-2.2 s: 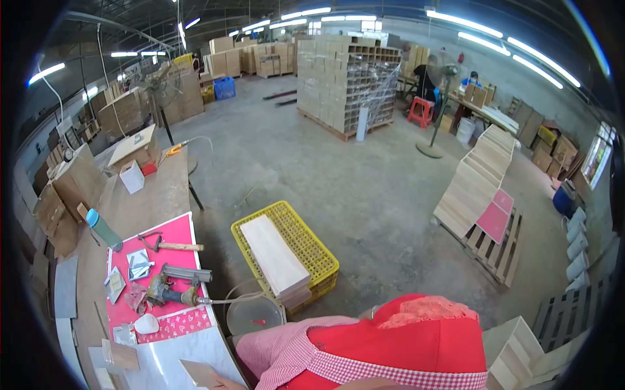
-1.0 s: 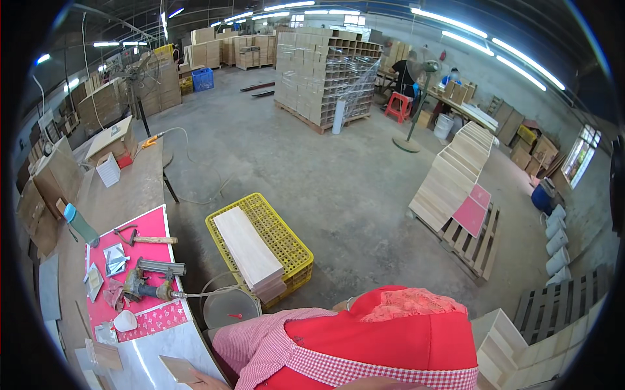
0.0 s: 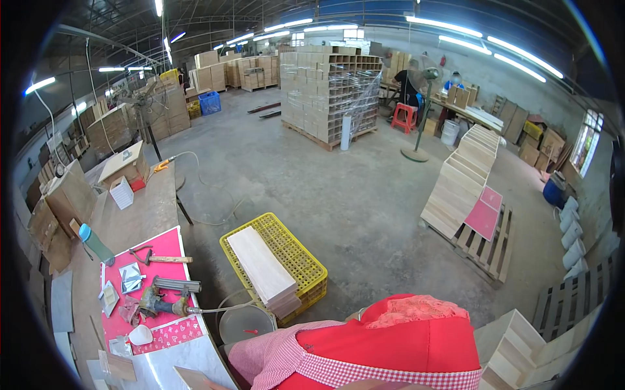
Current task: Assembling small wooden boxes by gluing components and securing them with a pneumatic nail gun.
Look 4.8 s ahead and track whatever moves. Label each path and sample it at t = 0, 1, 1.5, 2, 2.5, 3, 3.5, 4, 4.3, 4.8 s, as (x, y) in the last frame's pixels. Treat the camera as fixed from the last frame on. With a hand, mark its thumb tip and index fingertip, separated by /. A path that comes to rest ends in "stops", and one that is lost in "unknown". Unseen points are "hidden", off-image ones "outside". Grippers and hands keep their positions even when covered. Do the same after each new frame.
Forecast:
small square wooden panel: (193, 378) (194, 377) (195, 379) (196, 380) (196, 380) (206, 374) (213, 372) (217, 362) (230, 344) (257, 335)
right hand: (332, 334)/(333, 330) (351, 326)/(350, 323) (349, 328)/(348, 324) (345, 332)/(343, 328) (347, 335)/(346, 333) (260, 334)/(256, 328) (241, 367)/(230, 369) (242, 358)/(231, 360) (258, 347)/(251, 348) (275, 345)/(262, 341)

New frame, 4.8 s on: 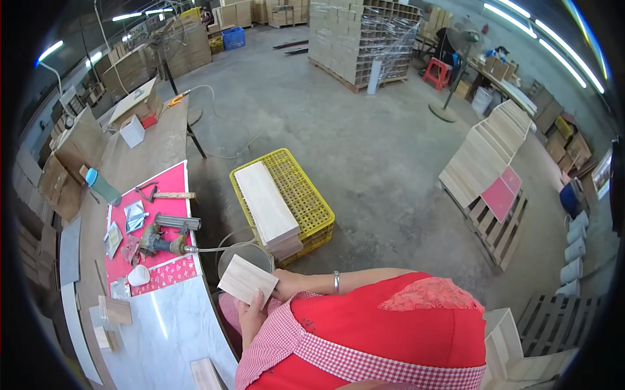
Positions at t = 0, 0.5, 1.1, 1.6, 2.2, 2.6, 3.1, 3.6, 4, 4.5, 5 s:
small square wooden panel: (248, 281) (246, 272) (244, 281) (246, 279) (247, 266) (261, 264) (257, 270) (256, 271) (257, 274) (191, 317) (185, 350)
left hand: (256, 291)/(255, 280) (255, 282)/(255, 275) (256, 292)/(256, 282) (258, 290)/(260, 280) (256, 279)/(258, 270) (269, 279)/(271, 271) (268, 281)/(270, 275) (265, 284)/(266, 275) (269, 288)/(265, 277) (197, 331)/(196, 299) (199, 358)/(192, 341)
right hand: (266, 292)/(254, 287) (263, 284)/(252, 280) (263, 294)/(253, 290) (268, 289)/(256, 285) (269, 274)/(262, 270) (270, 277)/(261, 266) (264, 276)/(264, 265) (265, 275)/(266, 267) (269, 277)/(273, 270) (238, 285)/(248, 290) (205, 323)/(199, 323)

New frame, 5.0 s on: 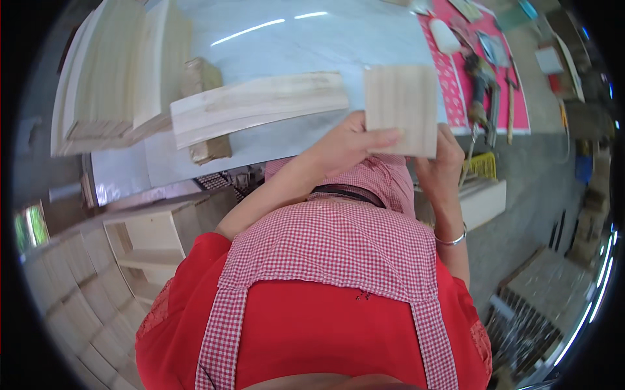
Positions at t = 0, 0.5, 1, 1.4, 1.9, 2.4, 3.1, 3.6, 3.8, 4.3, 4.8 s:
small square wooden panel: (401, 109) (389, 103) (389, 94) (392, 97) (382, 100) (355, 94) (344, 94) (343, 94) (343, 95) (353, 95) (350, 92)
left hand: (396, 133)/(409, 121) (396, 129)/(392, 118) (383, 127)/(374, 110) (380, 134)/(374, 108) (345, 108)/(338, 67) (352, 120)/(343, 65) (352, 120)/(344, 63) (351, 119)/(340, 64) (352, 120)/(341, 66) (349, 122)/(339, 64) (342, 118)/(336, 65)
right hand: (417, 138)/(419, 131) (413, 125)/(416, 122) (380, 116)/(377, 103) (388, 110)/(379, 112) (378, 112)/(379, 104) (350, 108)/(359, 75) (339, 113)/(349, 77) (338, 113)/(348, 78) (336, 114)/(347, 79) (351, 136)/(365, 109) (349, 124)/(361, 110)

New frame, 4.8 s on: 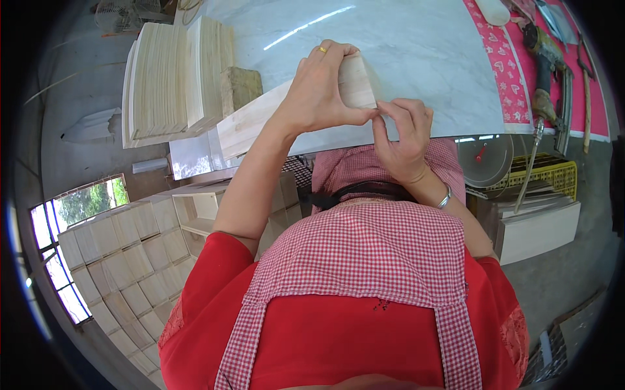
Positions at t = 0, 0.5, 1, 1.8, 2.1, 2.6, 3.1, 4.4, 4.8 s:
small square wooden panel: (372, 81) (372, 82) (374, 81) (385, 73) (389, 70) (397, 65) (396, 66) (394, 72) (389, 78)
pneumatic nail gun: (546, 70) (546, 70) (546, 70) (548, 59) (541, 51) (465, 58) (447, 65) (424, 8) (448, 5)
left hand: (368, 111)/(352, 54) (366, 112)/(353, 55) (368, 108)/(354, 51) (380, 103)/(365, 51) (386, 101)/(366, 48) (390, 106)/(374, 50) (390, 104)/(374, 52) (389, 106)/(360, 59) (383, 98)/(356, 53)
right hand: (377, 117)/(382, 101) (376, 119)/(380, 100) (382, 141)/(388, 115) (539, 75)/(559, 72) (542, 80)/(549, 71) (485, 98)/(474, 53) (455, 108)/(457, 61) (434, 41)/(424, 13) (448, 44)/(457, 20)

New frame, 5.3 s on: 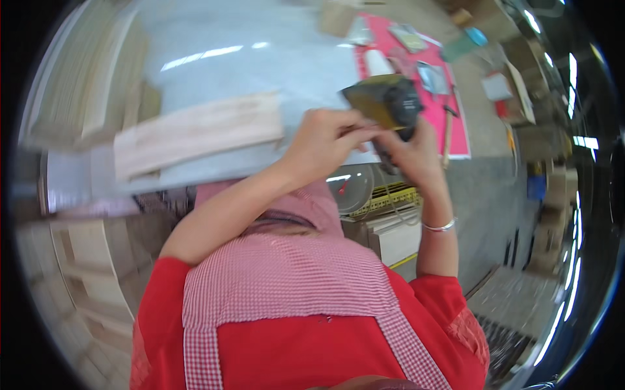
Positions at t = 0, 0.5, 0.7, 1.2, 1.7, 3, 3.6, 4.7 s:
small square wooden panel: (281, 117) (271, 115) (271, 115) (271, 115) (256, 49) hidden (155, 132) hidden
long wooden plank: (198, 133) (198, 133) (198, 133) (198, 133) (181, 72) (215, 145) (229, 131) (215, 145)
pneumatic nail gun: (389, 109) (417, 113) (419, 112) (409, 118) (410, 111) (412, 123) stops
small square wooden panel: (337, 18) (337, 18) (337, 18) (337, 18) (337, 18) (341, 22) (368, 95) (326, 134)
left hand: (372, 136)/(370, 134) (297, 177)/(292, 185) (249, 176)/(247, 179) (225, 130)/(223, 100) (173, 84)/(173, 68) (192, 140)/(194, 135) (197, 132)/(204, 125) (306, 164)/(308, 110)
right hand: (371, 133)/(383, 121) (406, 138)/(425, 124) (414, 135)/(432, 120) (400, 128)/(418, 118) (390, 99)/(402, 91) (334, 50)/(344, 48) (355, 110)/(364, 101) (315, 148)/(328, 120)

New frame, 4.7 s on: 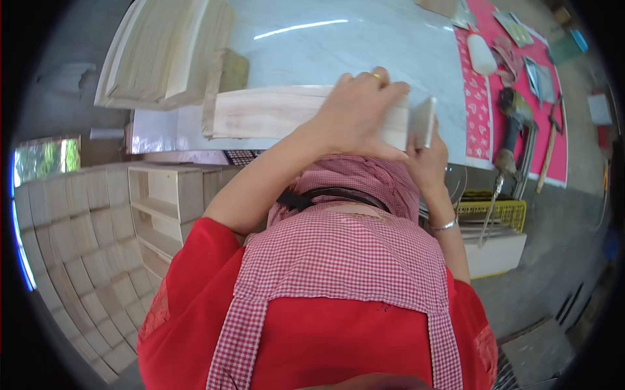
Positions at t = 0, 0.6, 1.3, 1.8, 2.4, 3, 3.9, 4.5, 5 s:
long wooden plank: (303, 113) (309, 102) (311, 100) stops
small square wooden panel: (423, 123) (400, 117) (399, 116) (403, 120) (405, 116) (404, 117) stops
right hand: (411, 135)/(428, 108) (384, 137)/(409, 99) (385, 135)/(407, 97) (388, 139)/(411, 102) (387, 161)/(405, 139) (413, 141)/(426, 108) (407, 89)/(389, 95) (402, 91)/(386, 102) (400, 94)/(389, 105)

